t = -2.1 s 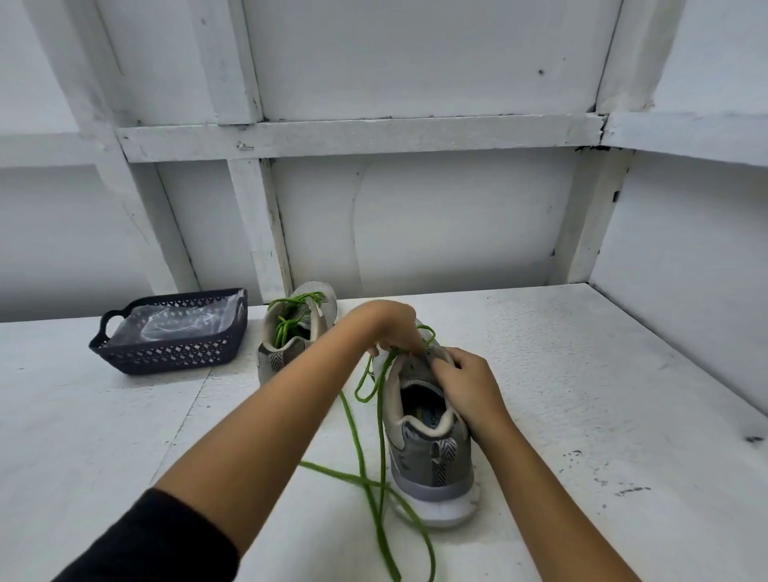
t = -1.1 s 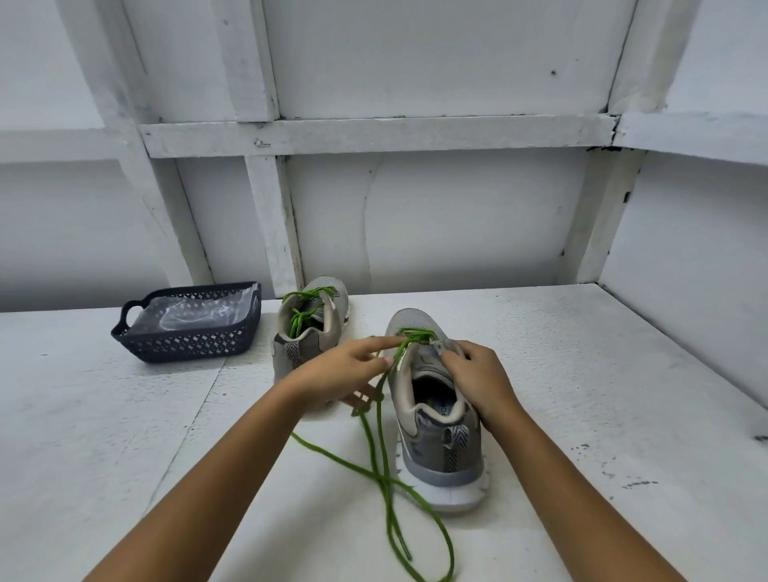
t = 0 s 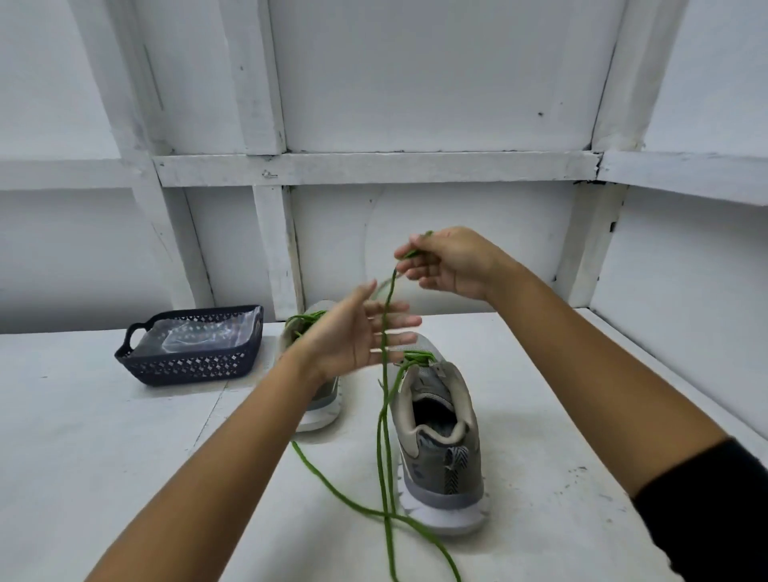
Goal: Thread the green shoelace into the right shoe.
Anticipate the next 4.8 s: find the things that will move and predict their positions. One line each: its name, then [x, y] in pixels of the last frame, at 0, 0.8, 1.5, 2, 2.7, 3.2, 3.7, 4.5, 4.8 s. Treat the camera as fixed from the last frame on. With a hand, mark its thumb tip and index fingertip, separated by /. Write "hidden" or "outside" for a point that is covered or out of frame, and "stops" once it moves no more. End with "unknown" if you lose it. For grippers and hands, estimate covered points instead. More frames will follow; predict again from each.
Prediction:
green shoelace: [385, 360] [393, 338] [393, 370] [395, 371] [393, 364] [416, 357] [403, 357] [412, 358] [409, 355]
left hand: [383, 285]/[408, 310] [376, 298]/[396, 308] [388, 349]/[389, 349] [392, 354]/[394, 355] [422, 378]/[420, 366] [396, 375]/[401, 355] [397, 378]/[405, 358] [398, 379]/[402, 353] [397, 377]/[401, 351]
right hand: [408, 237]/[397, 256] [388, 284]/[388, 292] [404, 351]/[425, 365] [406, 360]/[413, 363] [416, 364]/[420, 365] [483, 288]/[487, 295] [418, 359]/[419, 366] [422, 351]/[429, 357] [420, 347]/[425, 354]

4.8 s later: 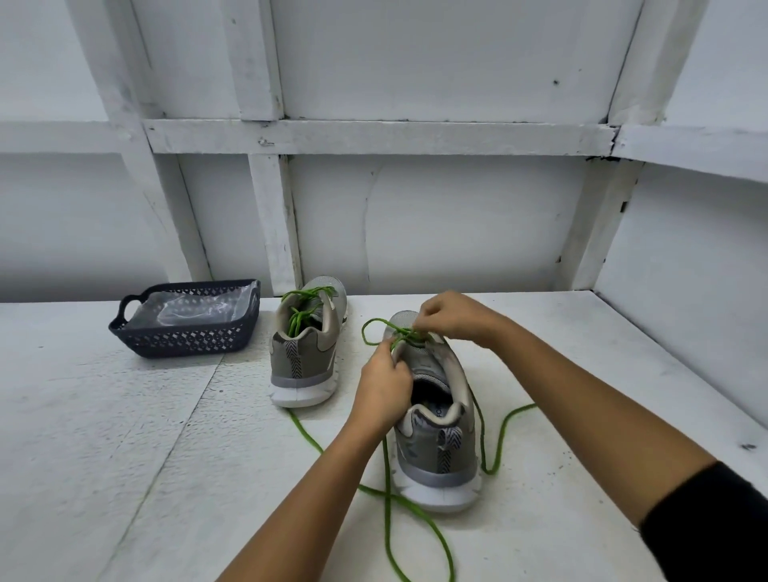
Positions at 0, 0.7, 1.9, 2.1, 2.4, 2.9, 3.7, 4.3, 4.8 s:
green shoelace: [408, 336] [436, 356] [412, 334] [411, 336] [409, 335] [412, 336] [420, 332] stops
left hand: [395, 357]/[399, 331] [394, 361]/[401, 345] [367, 207]/[384, 222] [422, 278]/[423, 290] [399, 261]/[399, 263] [405, 282]/[407, 294] [417, 352]/[417, 341] [413, 352]/[426, 344] [423, 342]/[412, 349]
right hand: [419, 328]/[424, 335] [463, 334]/[475, 347] [421, 296]/[421, 308] [423, 292]/[426, 302] [424, 301]/[417, 304] [451, 306]/[442, 300] [443, 335]/[443, 331] [434, 345]/[436, 348] [429, 340]/[431, 349]

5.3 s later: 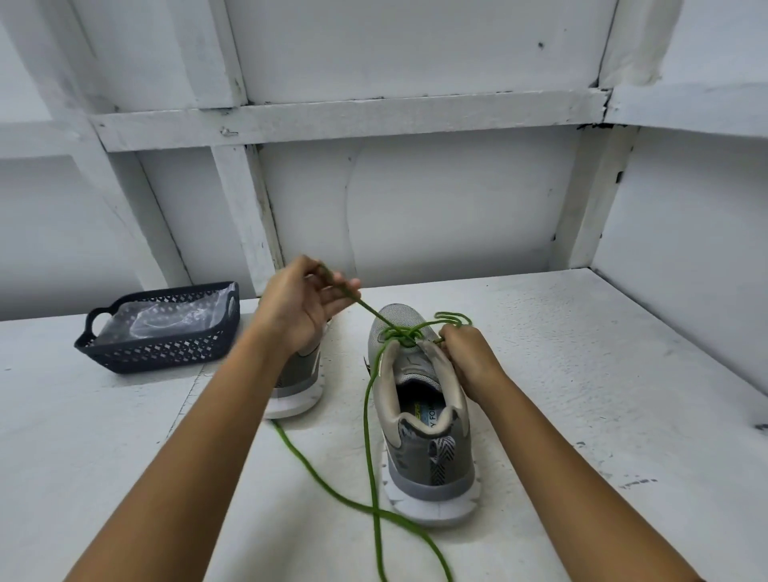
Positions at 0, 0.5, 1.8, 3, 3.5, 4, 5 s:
green shoelace: [401, 335] [397, 335] [373, 407] [375, 424] [381, 393] [360, 365] [389, 345]
left hand: [322, 266]/[325, 273] [376, 300]/[375, 311] [415, 332]/[396, 335] [371, 363]/[400, 338] [374, 259]/[377, 256] [372, 281]/[403, 306] [371, 304]/[387, 298]
right hand: [447, 335]/[446, 345] [446, 332]/[441, 339] [445, 334]/[447, 344] [442, 323]/[432, 325] [371, 334]/[388, 358] [407, 202]/[390, 216] [368, 224]/[359, 243]

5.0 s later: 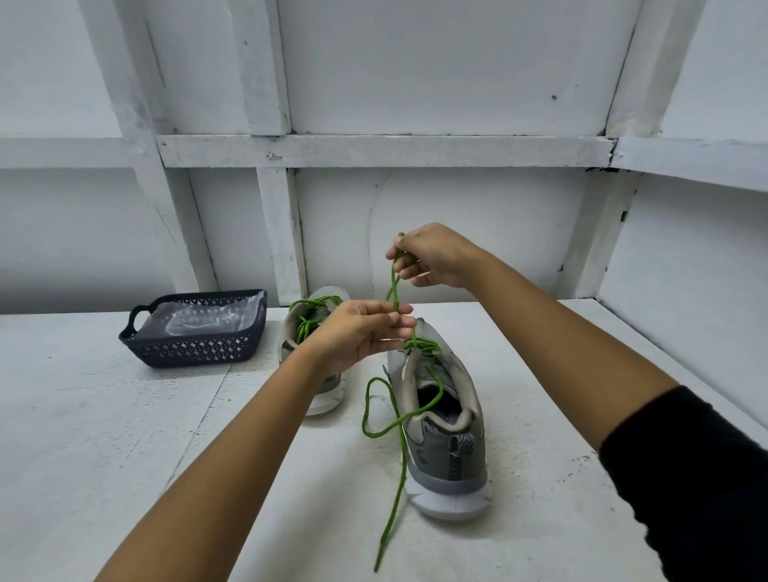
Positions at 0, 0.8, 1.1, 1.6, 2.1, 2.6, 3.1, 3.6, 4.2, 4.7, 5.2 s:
green shoelace: [410, 354] [411, 350] [409, 349] [412, 344] [412, 346] [426, 351] [420, 358] [422, 356] [430, 380] [442, 369] [438, 361]
left hand: [397, 314]/[412, 310] [397, 348]/[400, 346] [398, 348]/[399, 345] [408, 345]/[415, 356] [414, 352]/[409, 339] [401, 351]/[403, 341] [399, 351]/[406, 342] [400, 353]/[405, 344] [399, 353]/[404, 344] [398, 351]/[403, 344] [410, 350]/[405, 342]
right hand: [398, 244]/[389, 260] [413, 355]/[422, 358] [408, 354]/[414, 360] [408, 356]/[410, 362] [418, 348]/[418, 354] [475, 294]/[472, 307] [414, 339]/[415, 350] [422, 302]/[427, 327] [407, 359]/[415, 366] [477, 335]/[488, 346] [460, 324]/[473, 333]

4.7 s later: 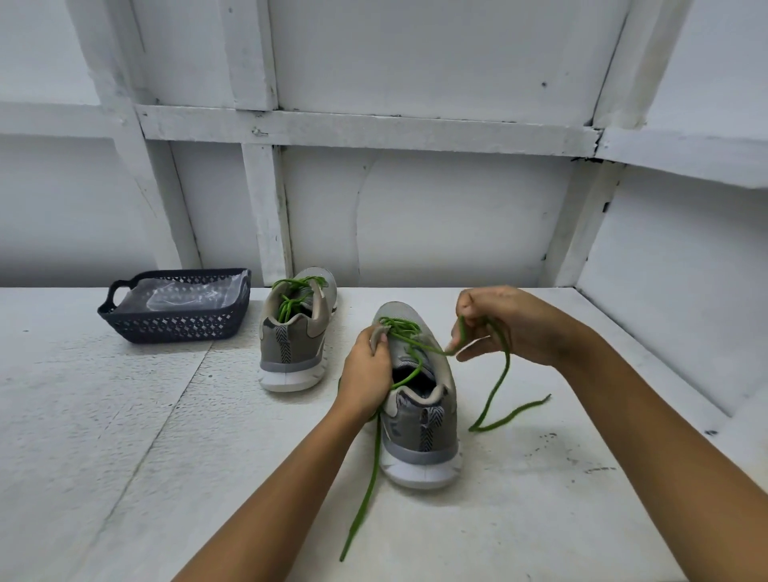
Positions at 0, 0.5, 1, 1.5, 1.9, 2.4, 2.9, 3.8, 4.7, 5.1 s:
green shoelace: [420, 347] [416, 339] [435, 315] [408, 324] [405, 326] [411, 339] [407, 327] [408, 326] [411, 330] [414, 332]
left hand: [380, 331]/[386, 325] [392, 330]/[388, 322] [443, 299]/[456, 314] [359, 216]/[373, 220] [382, 252]/[382, 278] [431, 328]/[409, 347] [399, 343]/[411, 335] [405, 339]/[415, 334] [419, 344]/[425, 358] [405, 334]/[410, 338]
right hand: [456, 315]/[465, 326] [439, 303]/[450, 312] [440, 209]/[431, 207] [413, 300]/[401, 306] [433, 304]/[417, 290] [440, 307]/[429, 301] [428, 325]/[425, 298] [428, 323]/[430, 299] [422, 317]/[426, 349] [434, 324]/[427, 322]

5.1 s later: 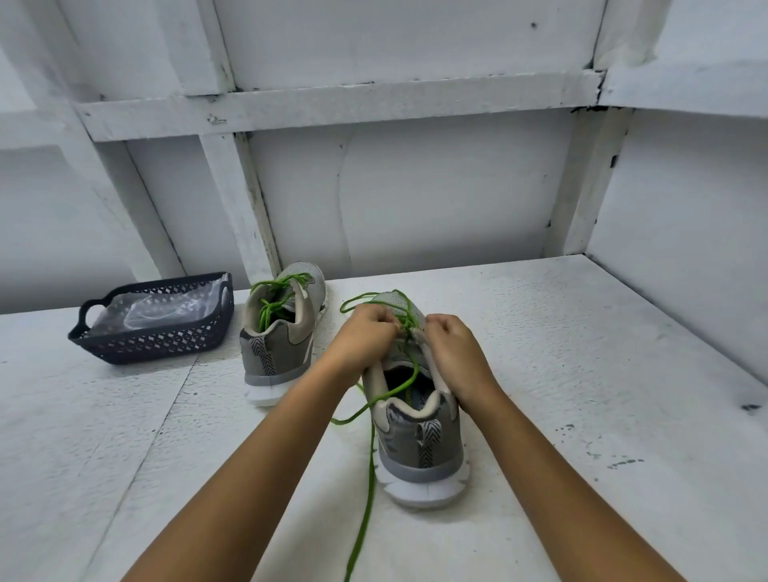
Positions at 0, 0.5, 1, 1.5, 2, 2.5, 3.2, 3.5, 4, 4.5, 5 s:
green shoelace: [406, 326] [389, 327] [406, 343] [403, 327] [407, 327] [384, 328] [364, 394] [341, 395] [353, 411] [356, 411] [366, 357]
left hand: [396, 329]/[401, 334] [252, 240]/[259, 245] [396, 327]/[387, 336] [397, 326]/[398, 327] [399, 334]/[408, 340] [275, 252]/[276, 261] [406, 315]/[399, 329] [351, 282]/[358, 294] [383, 362]/[413, 364] [368, 326]/[377, 321] [333, 183]/[360, 183]
right hand: [426, 316]/[419, 314] [425, 310]/[424, 315] [390, 315]/[402, 324] [405, 272]/[405, 281] [410, 330]/[404, 338] [419, 343]/[429, 363] [420, 341]/[434, 361] [422, 343]/[436, 362] [426, 331]/[431, 357] [418, 330]/[421, 347] [327, 342]/[326, 344]

